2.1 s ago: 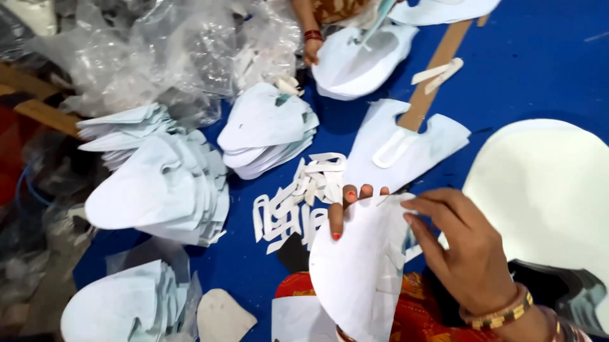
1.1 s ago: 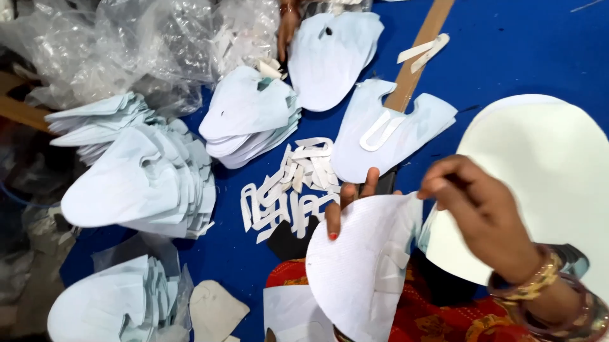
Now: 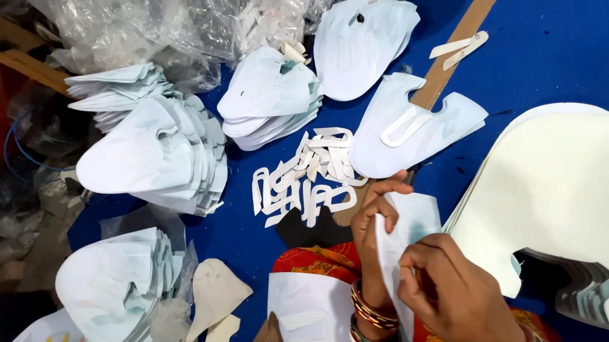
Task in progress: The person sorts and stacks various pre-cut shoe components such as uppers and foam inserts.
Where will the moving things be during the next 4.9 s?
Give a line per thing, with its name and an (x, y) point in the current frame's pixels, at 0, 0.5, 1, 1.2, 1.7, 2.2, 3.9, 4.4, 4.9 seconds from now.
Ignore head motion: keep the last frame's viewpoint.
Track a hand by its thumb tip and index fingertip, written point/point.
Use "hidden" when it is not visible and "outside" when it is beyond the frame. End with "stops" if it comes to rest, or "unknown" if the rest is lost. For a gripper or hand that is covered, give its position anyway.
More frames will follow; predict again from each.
white and teal shoe upper with orange stripes: (404, 237) (411, 242) (401, 252) (390, 250) (430, 208) (505, 127) hidden hidden outside
left hand: (388, 206)/(391, 230) (389, 214)/(391, 234) (365, 208)/(370, 227) (374, 217)/(380, 231) unknown
right hand: (402, 269)/(412, 256) (399, 268)/(405, 253) (452, 291)/(458, 280) (568, 318)/(572, 313) outside outside unknown

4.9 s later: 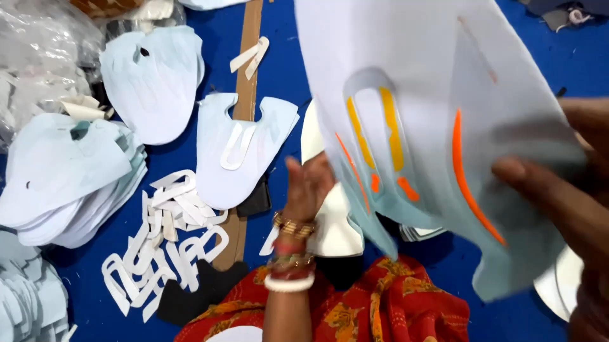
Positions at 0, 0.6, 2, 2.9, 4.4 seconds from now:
white and teal shoe upper with orange stripes: (409, 133) (360, 161) (356, 163) (356, 161) (362, 163)
left hand: (317, 166)/(338, 144) (324, 200)/(312, 181) (328, 196)/(314, 181) (327, 196)/(314, 183) (330, 234)/(314, 227)
right hand: (512, 160)/(532, 111) (414, 180)/(425, 144) (412, 178)/(429, 140) (425, 210)/(424, 197) (361, 187)/(369, 148)

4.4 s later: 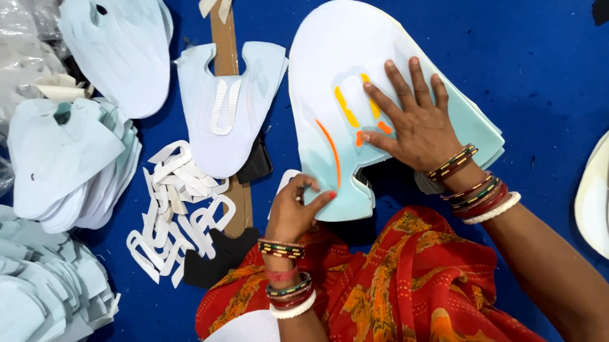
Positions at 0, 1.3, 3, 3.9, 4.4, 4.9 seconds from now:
white and teal shoe upper with orange stripes: (366, 105) (371, 95) (383, 76) stops
left hand: (334, 195)/(316, 190) (391, 137)/(364, 97) (375, 139)/(311, 115) (381, 43)/outside unknown
right hand: (363, 137)/(368, 87) (402, 138)/(403, 84) (298, 61)/(291, 6) (384, 119)/(407, 60) outside unknown

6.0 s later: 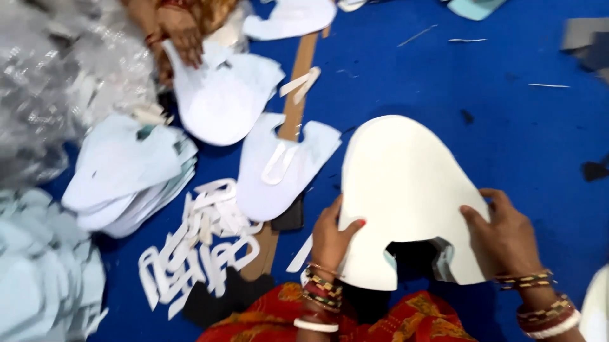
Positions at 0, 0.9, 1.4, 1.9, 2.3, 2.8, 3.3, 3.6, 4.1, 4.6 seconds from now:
white and teal shoe upper with orange stripes: hidden outside outside (233, 288) (274, 285) (414, 199) (423, 188) (422, 180) (398, 162) (386, 160)
cream foam insert: (404, 195) (419, 182) stops
left hand: (362, 223)/(341, 194) (255, 211)/(243, 214) outside outside (228, 336)/(245, 301) (348, 258)/(346, 227) (360, 217)/(360, 202) (358, 224)/(352, 201) (378, 240)/(380, 215) (384, 231)/(387, 218)
right hand: (462, 210)/(481, 196) (289, 304)/(287, 294) outside (217, 319)/(225, 231) (359, 277)/(315, 249) (502, 225)/(491, 210) (487, 204)/(500, 179) (498, 205)/(497, 181) (471, 198)/(459, 176) (475, 193)/(468, 166)

